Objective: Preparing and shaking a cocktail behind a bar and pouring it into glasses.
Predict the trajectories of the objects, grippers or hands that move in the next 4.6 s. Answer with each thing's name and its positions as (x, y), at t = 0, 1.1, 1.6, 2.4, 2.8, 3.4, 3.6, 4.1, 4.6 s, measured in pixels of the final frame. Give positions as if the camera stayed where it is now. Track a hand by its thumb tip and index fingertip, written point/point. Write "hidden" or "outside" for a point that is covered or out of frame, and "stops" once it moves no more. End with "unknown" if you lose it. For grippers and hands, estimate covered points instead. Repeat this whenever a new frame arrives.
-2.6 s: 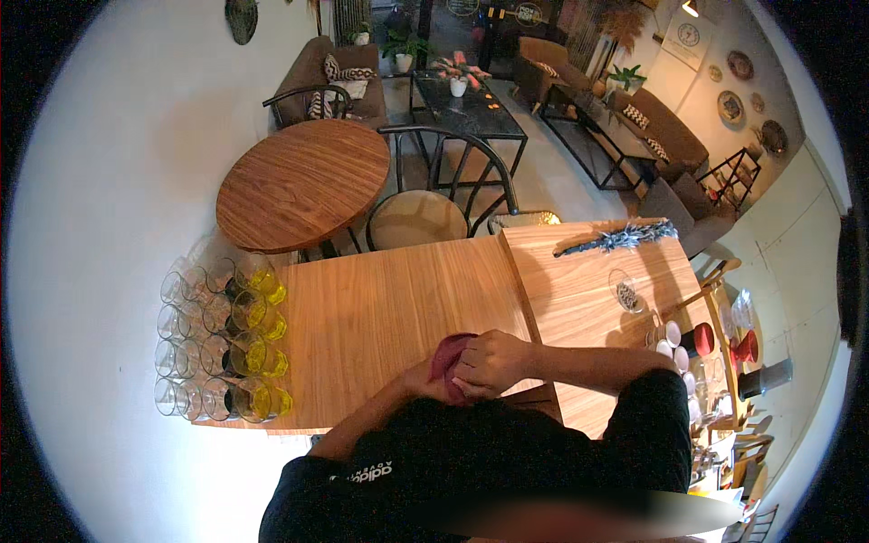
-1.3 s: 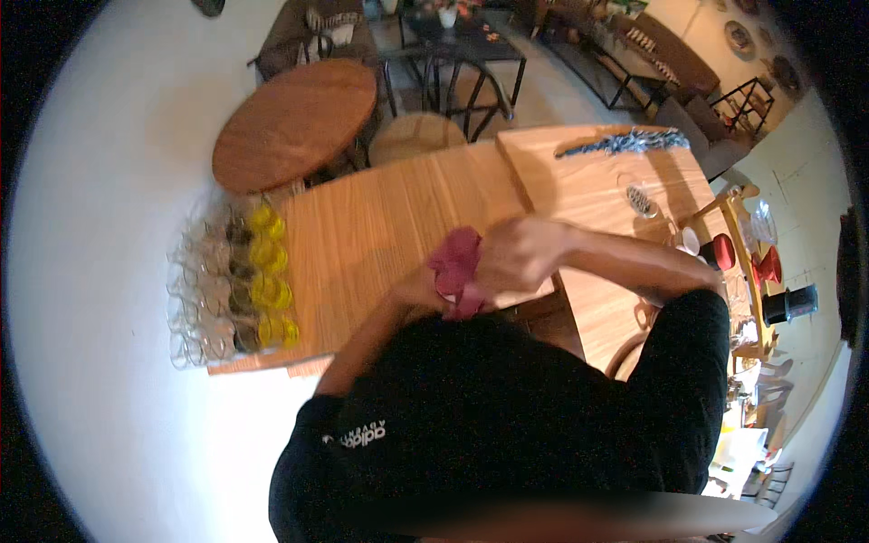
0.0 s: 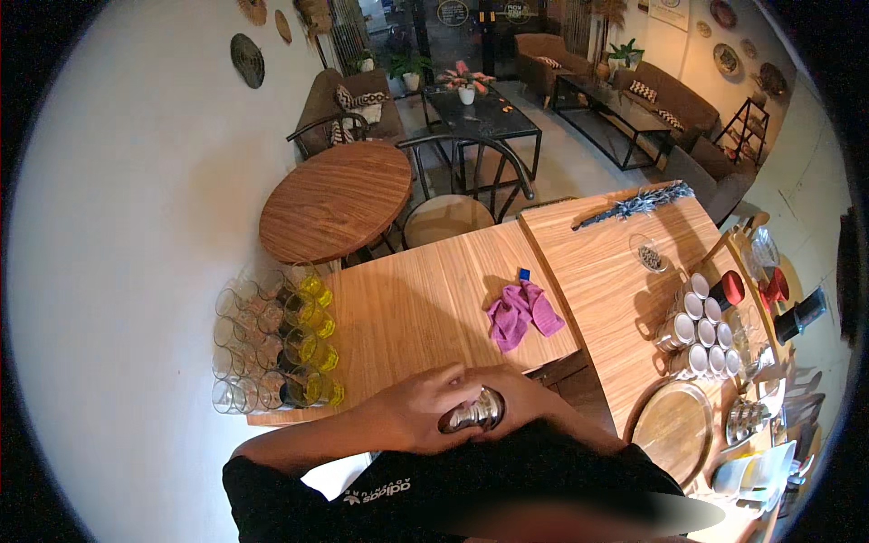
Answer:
steel cocktail shaker cup: (492, 411) (491, 426) (490, 424) (509, 397) (520, 384) (526, 386) (524, 390) (523, 384) (510, 393)
domed steel shaker lid: (468, 413) (475, 421) (477, 415) (495, 389) (516, 376) (520, 380) (517, 384) (513, 376) (498, 374)
left hand: (479, 432)/(469, 402) (461, 448)/(456, 419) (460, 445)/(457, 414) (476, 417)/(484, 383) (481, 388)/(498, 350) (489, 398)/(487, 369) (482, 400)/(482, 373) (505, 391)/(494, 360) (514, 383)/(476, 375)
right hand: (476, 438)/(457, 387) (476, 448)/(456, 397) (476, 447)/(458, 399) (487, 427)/(478, 372) (487, 408)/(492, 349) (497, 412)/(499, 356) (495, 415)/(497, 356) (493, 411)/(498, 350) (485, 416)/(489, 354)

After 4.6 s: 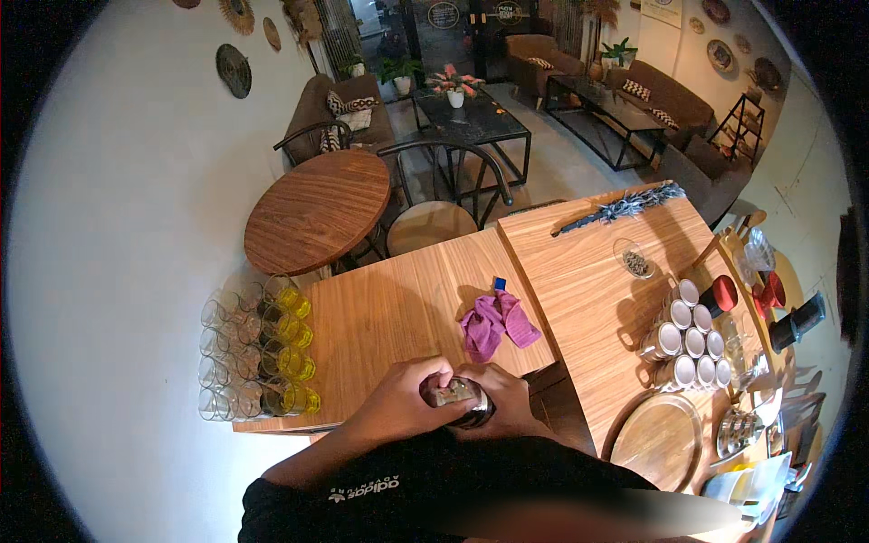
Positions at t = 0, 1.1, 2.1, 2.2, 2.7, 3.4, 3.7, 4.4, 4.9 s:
steel cocktail shaker cup: (478, 410) (452, 375) (400, 379) (381, 372) (352, 372) (362, 380) (371, 376) (285, 323) (266, 331)
domed steel shaker lid: (455, 395) (465, 342) (430, 302) (427, 313) (429, 323) (432, 322) (322, 401) stops
left hand: (475, 404)/(437, 394) (465, 417)/(445, 340) (426, 424)/(410, 373) (411, 409)/(391, 363) (386, 391)/(354, 358) (398, 396)/(361, 369) (405, 397)/(353, 357) (221, 428)/(219, 419) (236, 432)/(230, 426)
right hand: (453, 432)/(456, 370) (439, 378)/(466, 339) (439, 300)/(433, 285) (428, 312)/(430, 299) (420, 324)/(435, 307) (437, 329)/(448, 288) (382, 411)/(364, 341) (282, 353)/(277, 298) (277, 358)/(250, 311)

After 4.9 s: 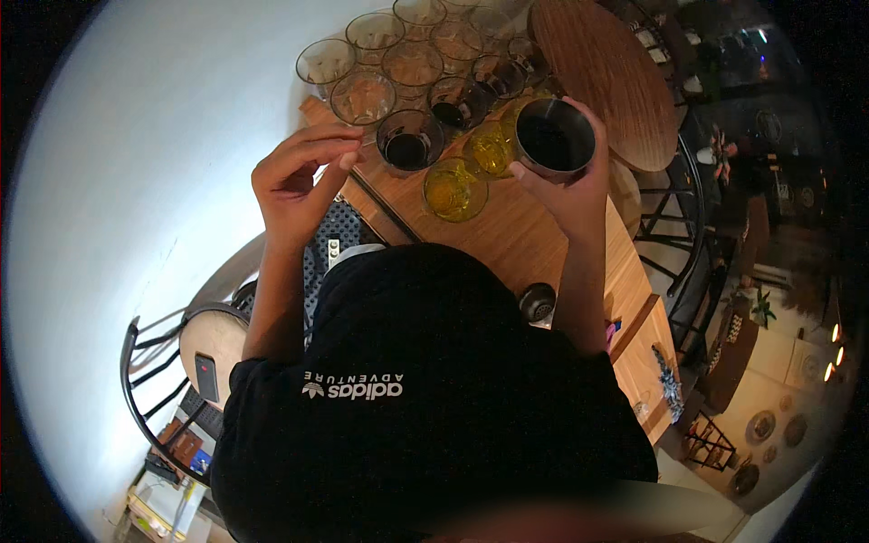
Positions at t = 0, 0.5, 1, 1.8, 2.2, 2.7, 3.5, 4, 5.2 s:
steel cocktail shaker cup: (553, 140) (498, 108) (469, 107) (469, 113) (470, 111) (474, 102) (508, 86) (511, 90) (513, 93)
left hand: (349, 157)/(354, 143) (332, 190)/(333, 185) (324, 179)/(329, 180) (317, 171)/(323, 166) (315, 174)/(320, 169) (317, 168)/(324, 167) (326, 151)/(335, 154) (338, 137)/(341, 142) (337, 132)/(341, 138)
right hand: (516, 165)/(567, 102) (478, 139)/(503, 66) (458, 139)/(462, 68) (472, 140)/(454, 74) (473, 140)/(455, 74) (472, 140)/(460, 66) (503, 119)/(501, 52) (512, 122)/(504, 54) (517, 125)/(502, 58)

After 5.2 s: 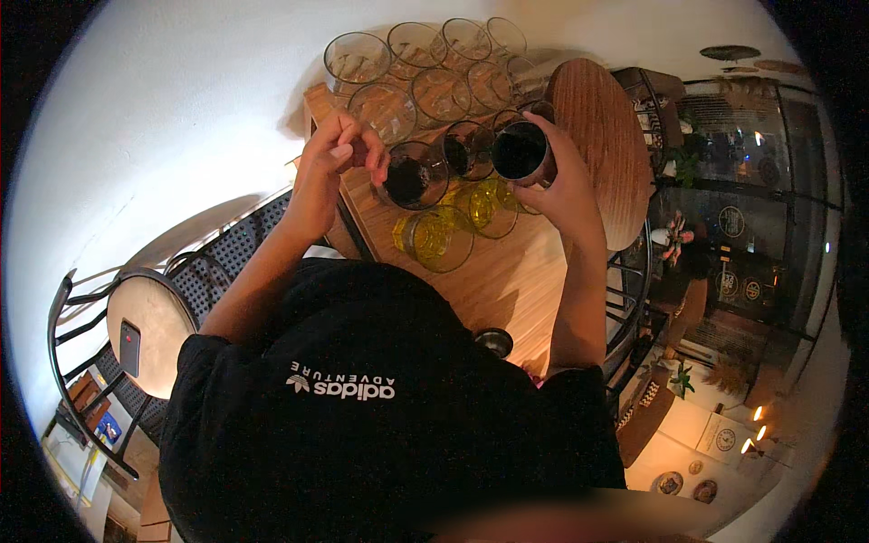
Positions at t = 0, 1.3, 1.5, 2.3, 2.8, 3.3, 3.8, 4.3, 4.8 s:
steel cocktail shaker cup: (523, 153) (552, 136) (559, 133) (550, 132) stops
left hand: (347, 143)/(346, 148) (349, 145)/(347, 149) (357, 146)/(355, 151) (383, 152)/(378, 159) (384, 153)/(380, 161) unknown
right hand: (514, 185)/(527, 117) (529, 159)/(559, 103) (540, 154)/(567, 103) (539, 155)/(559, 102) (539, 158)/(556, 102) (542, 159)/(555, 103) stops

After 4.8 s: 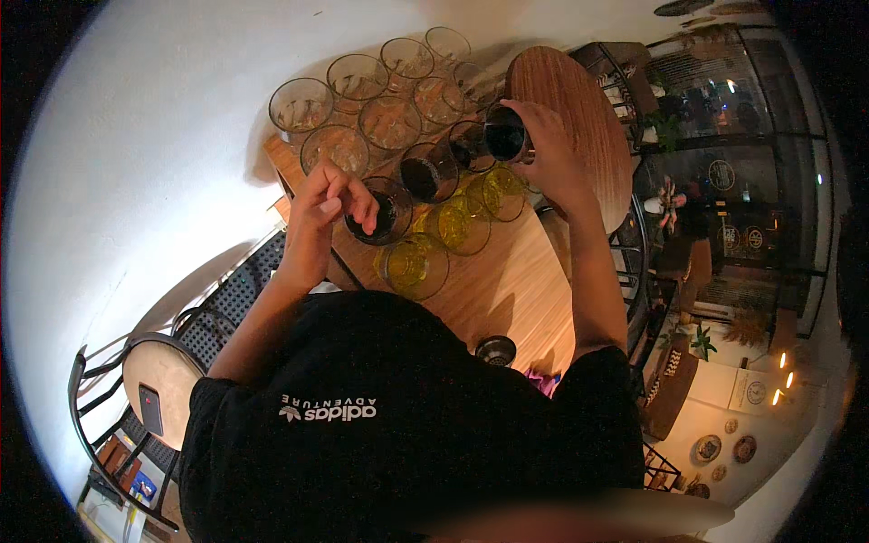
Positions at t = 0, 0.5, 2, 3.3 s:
steel cocktail shaker cup: (506, 134) (508, 134) (508, 132) (536, 122)
left hand: (336, 194)/(336, 199) (337, 198)/(335, 201) (351, 208)/(347, 207) (375, 217)/(368, 211)
right hand: (513, 163)/(506, 102) (516, 161)/(507, 102) (516, 161)/(508, 100) (536, 148)/(541, 96)

